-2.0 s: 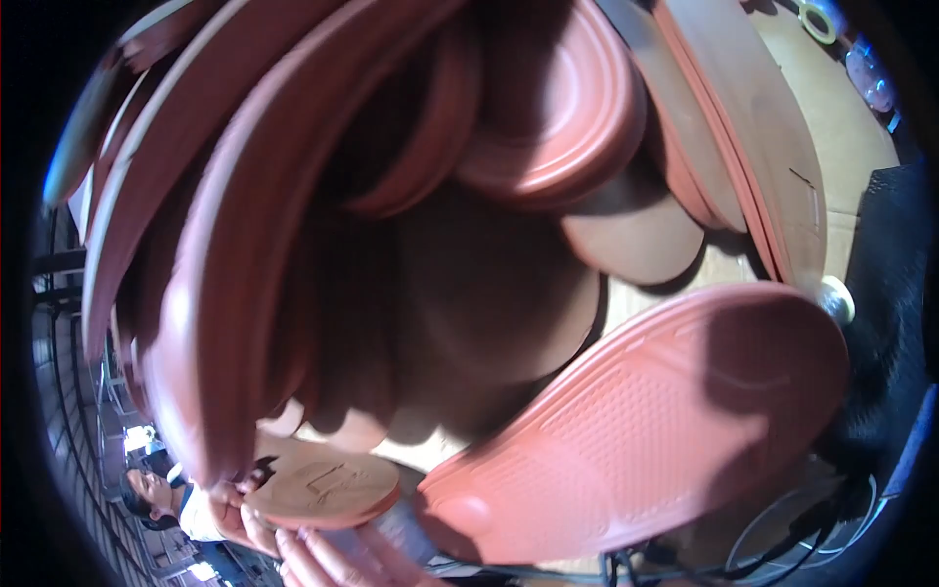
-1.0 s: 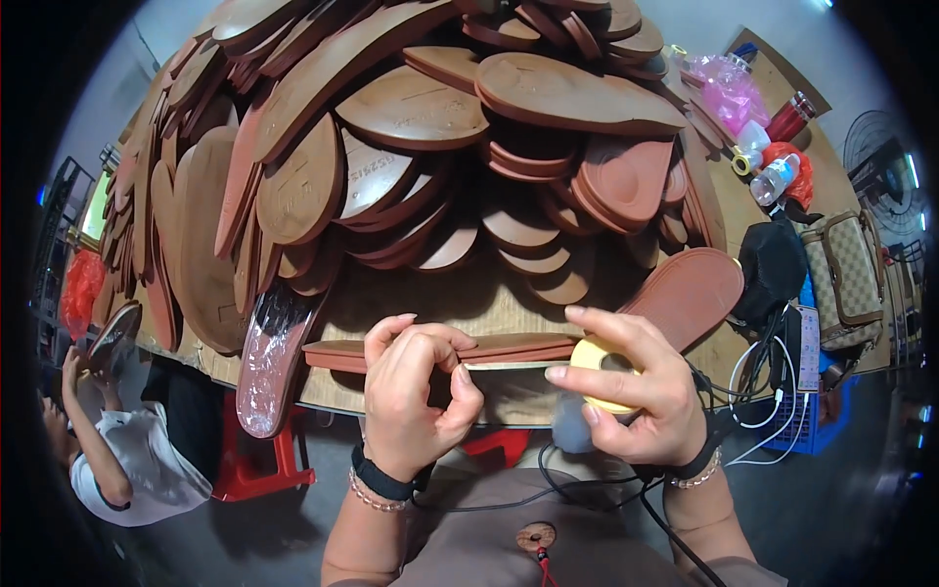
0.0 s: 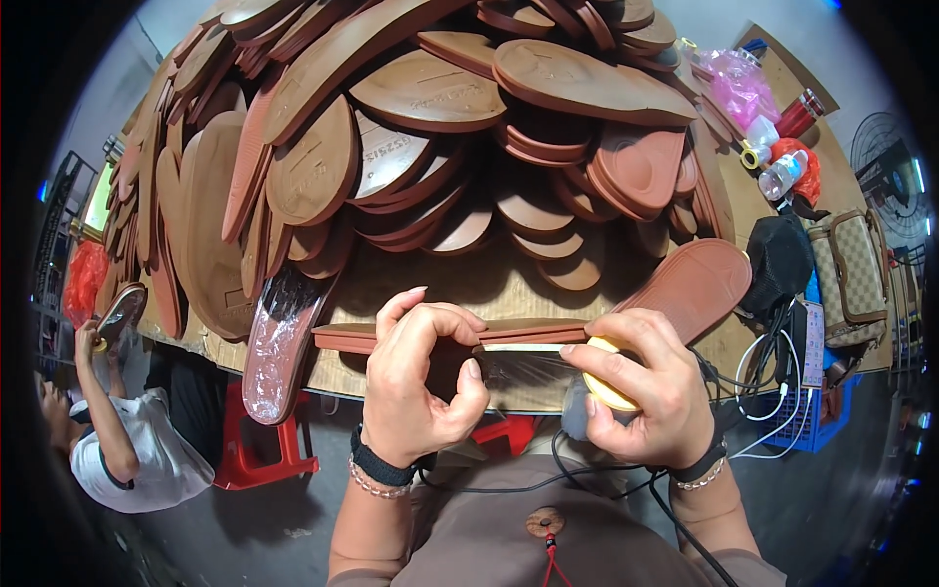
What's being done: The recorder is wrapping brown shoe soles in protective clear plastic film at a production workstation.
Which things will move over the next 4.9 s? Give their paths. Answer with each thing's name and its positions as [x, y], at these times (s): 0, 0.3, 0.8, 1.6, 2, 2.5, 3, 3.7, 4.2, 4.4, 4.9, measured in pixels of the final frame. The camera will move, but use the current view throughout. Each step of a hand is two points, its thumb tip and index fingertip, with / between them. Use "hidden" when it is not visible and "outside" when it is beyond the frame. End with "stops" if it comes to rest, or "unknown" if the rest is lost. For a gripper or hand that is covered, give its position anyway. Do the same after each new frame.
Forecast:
brown shoe sole with red edge: [478, 332] [483, 332] [475, 330] [473, 331] [477, 330] [475, 330] [477, 329] [485, 326] [484, 332] [494, 329] [500, 332]
clear film roll with yellow tape edge: [605, 379] [604, 380] [603, 381] [606, 378] [608, 381] [609, 380] [609, 369] [601, 366] [587, 366] [597, 365] [608, 375]
left hand: [463, 364]/[463, 343] [460, 364]/[461, 333] [466, 363]/[461, 348] [471, 360]/[460, 351] [467, 356]/[461, 354] [473, 357]/[461, 354] [471, 351]/[461, 350] [461, 343]/[447, 341] [444, 349]/[434, 323] [476, 340]/[458, 320] [472, 364]/[474, 316]
right hand: [594, 397]/[574, 354] [595, 399]/[575, 357] [593, 398]/[575, 356] [597, 396]/[579, 352] [600, 398]/[580, 355] [599, 395]/[579, 351] [603, 386]/[581, 333] [587, 383]/[576, 333] [565, 385]/[563, 344] [577, 381]/[568, 341] [576, 375]/[592, 330]

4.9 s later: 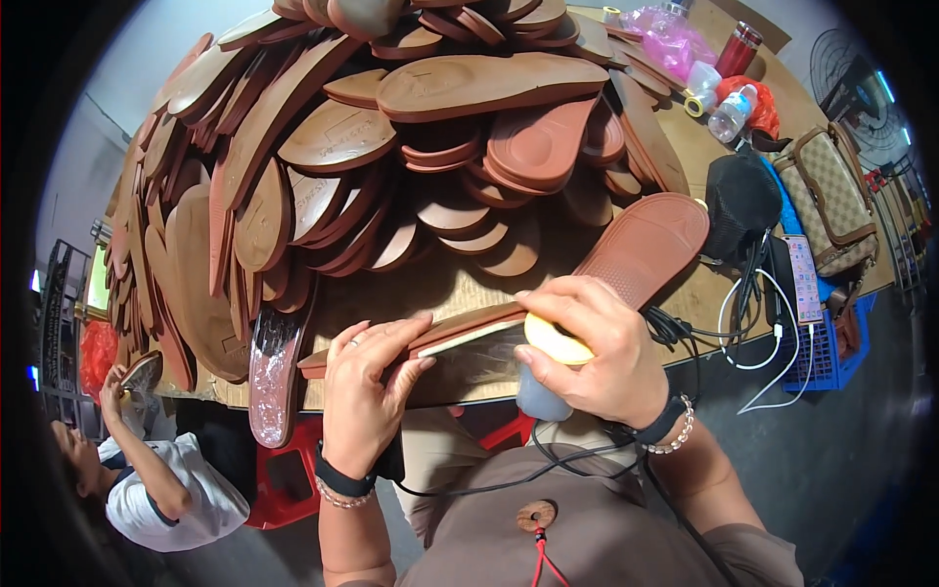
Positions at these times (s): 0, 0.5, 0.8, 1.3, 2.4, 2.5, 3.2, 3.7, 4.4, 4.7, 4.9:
brown shoe sole with red edge: [446, 329] [442, 333] [442, 331] [444, 332] [458, 355] [458, 352] [462, 350] [455, 343] [466, 345] [463, 375] [448, 378]
clear film roll with yellow tape edge: [555, 349] [572, 339] [573, 330] [581, 327] [595, 334] [597, 333] [597, 320] [609, 317] [620, 306] [589, 363] [579, 365]
left hand: [432, 363]/[426, 319] [419, 384]/[413, 341] [417, 381]/[412, 341] [420, 390]/[412, 355] [488, 406]/[486, 285] [488, 404]/[486, 283] [494, 406]/[485, 277] [470, 421]/[482, 264] [466, 442]/[487, 263] [504, 464]/[489, 293] [497, 461]/[473, 305]
right hand: [523, 355]/[527, 309] [542, 335]/[556, 298] [540, 331]/[560, 277] [535, 340]/[548, 274] [540, 399]/[562, 278] [538, 395]/[568, 271] [543, 344]/[582, 265] [553, 359]/[602, 228] [555, 363]/[605, 218] [523, 418]/[553, 244] [540, 450]/[567, 237]

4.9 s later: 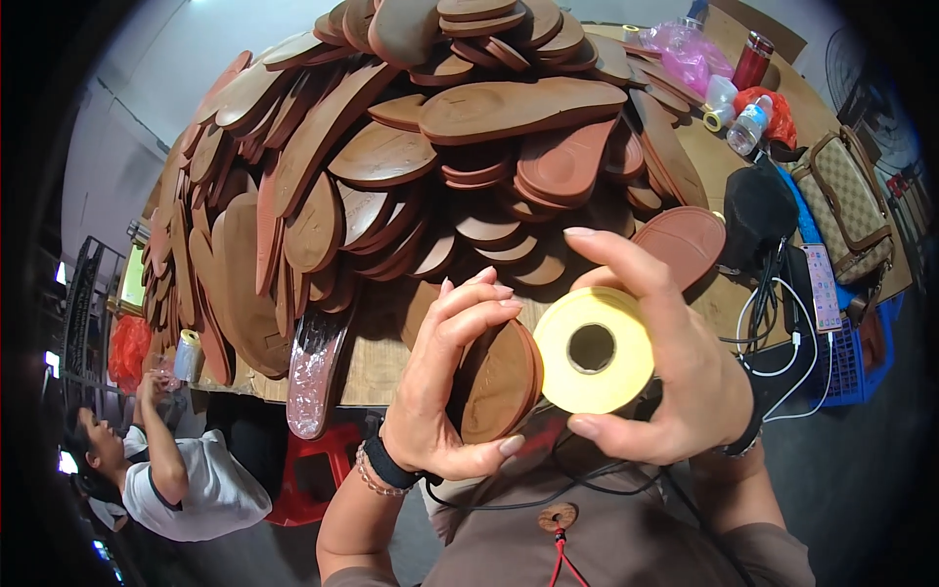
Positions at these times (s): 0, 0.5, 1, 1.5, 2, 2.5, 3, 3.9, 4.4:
brown shoe sole with red edge: [481, 367] [476, 369] [461, 401] [420, 402] [417, 392] [414, 389] [452, 394] stops
clear film roll with yellow tape edge: [593, 351] [606, 298] [552, 347] [477, 421] [475, 425] [459, 387] [482, 440] [493, 389] [490, 399]
left hand: [521, 446]/[505, 303] [515, 448]/[510, 311] [494, 481]/[491, 356] [478, 484]/[406, 389] [477, 485]/[416, 379] [478, 486]/[418, 380] [504, 526]/[453, 422] [508, 505]/[456, 407] [505, 502]/[454, 405]
right hand: [559, 433]/[579, 240] [550, 364]/[600, 189] [517, 407]/[521, 266] [464, 468]/[422, 358] [491, 470]/[417, 367] [472, 423]/[413, 337] [491, 468]/[437, 386] [492, 435]/[462, 334] [484, 435]/[462, 350]

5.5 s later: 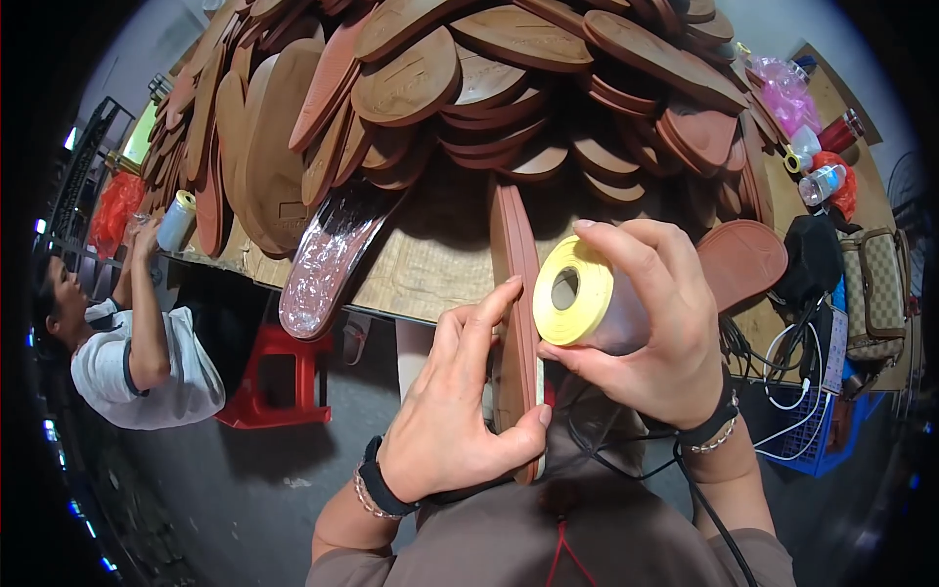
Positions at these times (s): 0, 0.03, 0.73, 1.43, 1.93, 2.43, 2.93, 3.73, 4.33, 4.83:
brown shoe sole with red edge: [515, 323] [515, 323] [513, 324] [521, 322] [520, 321] [521, 322] [524, 320] [528, 334] [520, 327] [518, 368]
clear film roll with yellow tape edge: [590, 296] [590, 297] [572, 300] [584, 257] [576, 259] [573, 258] [573, 218] [563, 222] [562, 227] [613, 253]
left hand: [530, 415]/[509, 278] [526, 416]/[509, 278] [530, 372]/[500, 255] [534, 385]/[503, 245] [534, 384]/[503, 243] [536, 335]/[488, 223] [545, 342]/[487, 224] [545, 307]/[484, 212] [535, 285]/[484, 188] [542, 358]/[527, 227]
right hand: [570, 339]/[585, 227] [572, 339]/[585, 228] [555, 349]/[570, 233] [563, 304]/[576, 192] [560, 308]/[567, 198] [558, 309]/[571, 200] [558, 260]/[565, 162] [560, 266]/[553, 162] [545, 267]/[561, 163] [585, 300]/[601, 192]

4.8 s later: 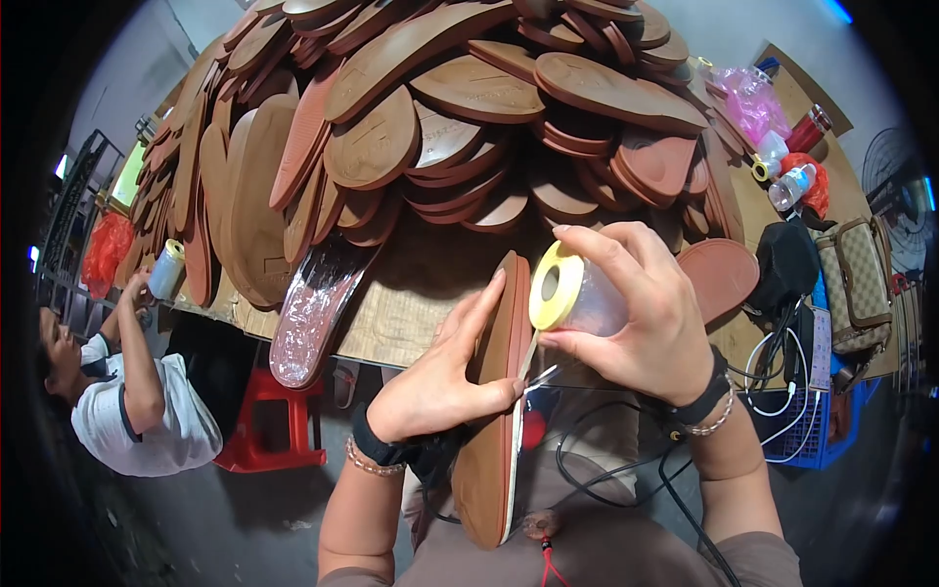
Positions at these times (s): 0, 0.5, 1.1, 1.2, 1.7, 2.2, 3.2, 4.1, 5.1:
clear film roll with yellow tape edge: [575, 291] [556, 292] [556, 293] [556, 294] [557, 294] [566, 306] [585, 302] [615, 282] [636, 285]
left hand: [518, 394]/[497, 269] [521, 392]/[498, 271] [521, 390]/[498, 269] [519, 387]/[494, 268] [530, 344]/[503, 243] [514, 363]/[510, 224] [519, 399]/[519, 245] [533, 366]/[528, 269] [531, 374]/[529, 254]
right hand: [553, 336]/[559, 234] [553, 330]/[544, 236] [556, 336]/[541, 240] [556, 335]/[541, 240] [557, 322]/[549, 231] [550, 351]/[560, 233] [566, 342]/[581, 260] [580, 325]/[619, 210] [595, 322]/[645, 223]

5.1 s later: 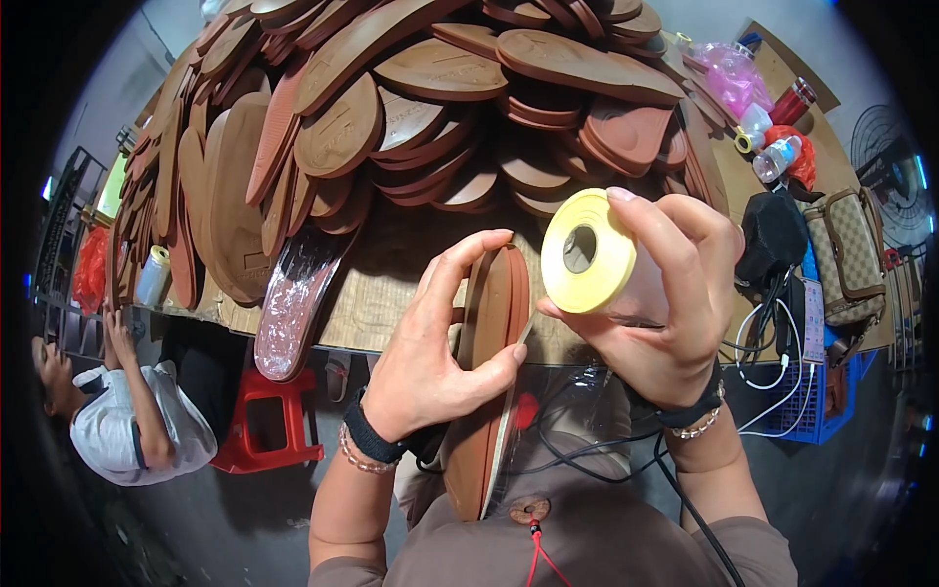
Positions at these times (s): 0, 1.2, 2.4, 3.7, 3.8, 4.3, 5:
brown shoe sole with red edge: [486, 382] [506, 379] [501, 310] [512, 305] [512, 324] [532, 396] [546, 421]
clear film roll with yellow tape edge: [605, 257] [624, 234] [741, 212] [699, 121] [700, 150] [704, 358] [737, 320]
left hand: [507, 354]/[498, 234] [542, 372]/[522, 270] [539, 401]/[434, 176] [553, 369]/[519, 198] [559, 373]/[507, 220] [589, 475]/[529, 280] [591, 493]/[558, 318]
right hand: [567, 297]/[608, 191] [577, 295]/[633, 158] [550, 361]/[822, 19] [598, 220]/outside [586, 252]/[745, 13] [586, 482]/[793, 214] [630, 384]/[821, 231]

